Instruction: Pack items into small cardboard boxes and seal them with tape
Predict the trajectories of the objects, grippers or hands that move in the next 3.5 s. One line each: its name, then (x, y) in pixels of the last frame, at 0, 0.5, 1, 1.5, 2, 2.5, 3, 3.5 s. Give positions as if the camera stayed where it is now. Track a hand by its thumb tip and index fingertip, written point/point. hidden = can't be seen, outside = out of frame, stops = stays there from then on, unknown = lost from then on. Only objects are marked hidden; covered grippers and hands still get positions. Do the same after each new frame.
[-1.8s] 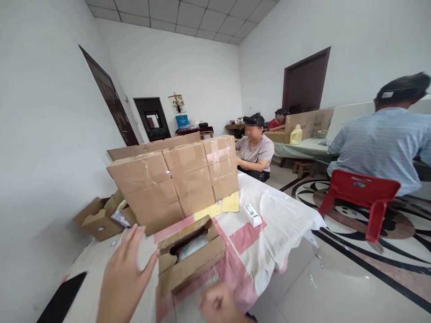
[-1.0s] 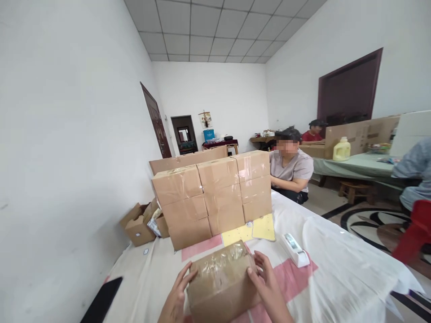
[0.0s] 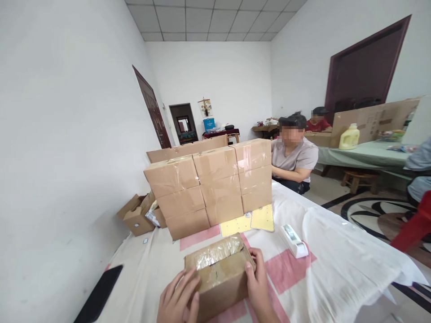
left hand: (195, 294)/(200, 278) (205, 290)/(204, 270) (205, 294)/(210, 274) (301, 253)/(298, 247) (288, 240)/(295, 242) (297, 236)/(296, 238) (310, 253)/(301, 254) (312, 248)/(304, 256)
right hand: (247, 261)/(246, 255) (247, 262)/(246, 256) (303, 237)/(298, 238) (294, 222)/(290, 222) (294, 221)/(291, 224) stops

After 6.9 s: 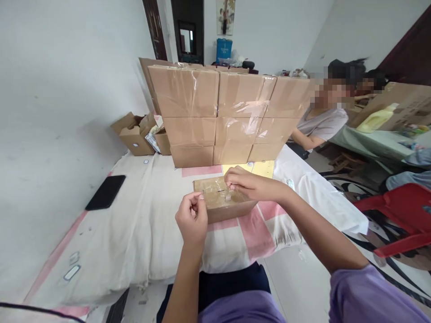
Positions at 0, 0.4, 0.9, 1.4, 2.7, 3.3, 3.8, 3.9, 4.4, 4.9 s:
strip of clear tape: (215, 189) (208, 190) (208, 189) (209, 189) (229, 193) stops
small white label sticker: hidden hidden hidden hidden (252, 163) (258, 162) (269, 177) (263, 184) (253, 196) (251, 209)
left hand: (200, 197)/(201, 195) (200, 197)/(202, 194) (222, 206)/(226, 200) (216, 209)/(231, 198) (194, 194)/(188, 189) (193, 196)/(195, 196) (187, 202)/(192, 200) (190, 210)/(189, 203) (203, 189)/(199, 182) (202, 186)/(199, 182)
right hand: (231, 186)/(233, 192) (220, 185)/(222, 189) (220, 187)/(222, 188) (220, 187)/(218, 181) (253, 166)/(252, 163) (256, 164)/(259, 166) (268, 176)/(267, 177) (264, 183)/(262, 186) (255, 198)/(252, 197) (256, 209)/(251, 209)

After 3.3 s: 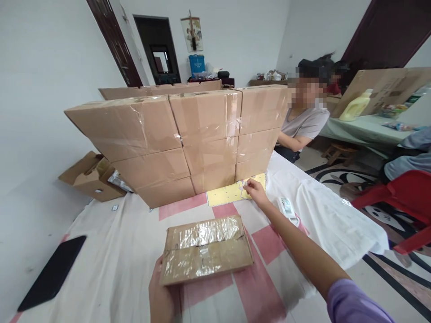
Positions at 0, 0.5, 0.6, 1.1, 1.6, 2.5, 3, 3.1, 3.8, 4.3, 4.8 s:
small taped cardboard box: (205, 250) (201, 248) (200, 249) (205, 245) (204, 243) (207, 245) (207, 249) (207, 249) (203, 246) (228, 245) (336, 185)
small white label sticker: (244, 184) (258, 211) (252, 222) (244, 238) (246, 252) (244, 256) (240, 265) (240, 266) hidden hidden hidden
left hand: (164, 260)/(171, 252) (153, 277)/(165, 264) (153, 298)/(156, 278) (169, 258)/(166, 244) (171, 248)/(168, 242) (165, 250)/(165, 239) (236, 268)/(210, 270) (234, 266)/(209, 267) (232, 266)/(206, 268) (247, 276)/(228, 269) (354, 211)/(348, 193)
right hand: (243, 187)/(246, 189) (256, 211)/(256, 210) (253, 222)/(251, 223) (247, 239)/(243, 241) (251, 250)/(246, 253) (246, 253)/(247, 250) (238, 263)/(234, 242) (239, 261)/(234, 244) (237, 262)/(231, 244) (262, 278)/(255, 251) (365, 215)/(362, 204)

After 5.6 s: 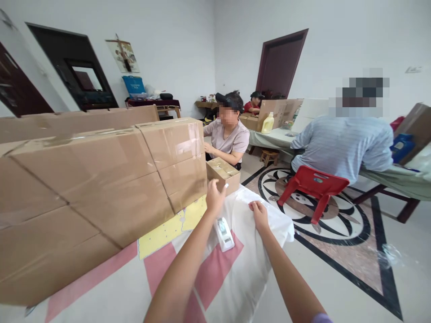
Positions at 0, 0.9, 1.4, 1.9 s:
left hand: (225, 189)/(218, 184) (12, 318)/(25, 313) outside outside
right hand: (252, 202)/(250, 206) (107, 286)/(110, 292) outside outside

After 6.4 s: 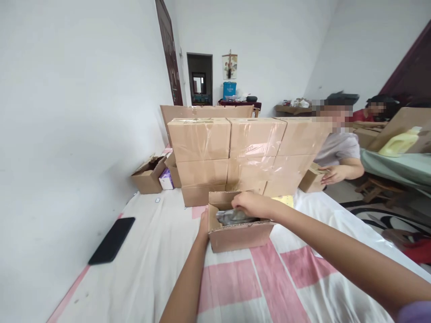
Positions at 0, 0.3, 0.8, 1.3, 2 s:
right hand: (241, 207)/(240, 213) (240, 212)/(238, 218) (240, 212)/(237, 217) (238, 213)/(234, 215) (270, 225)/(257, 213)

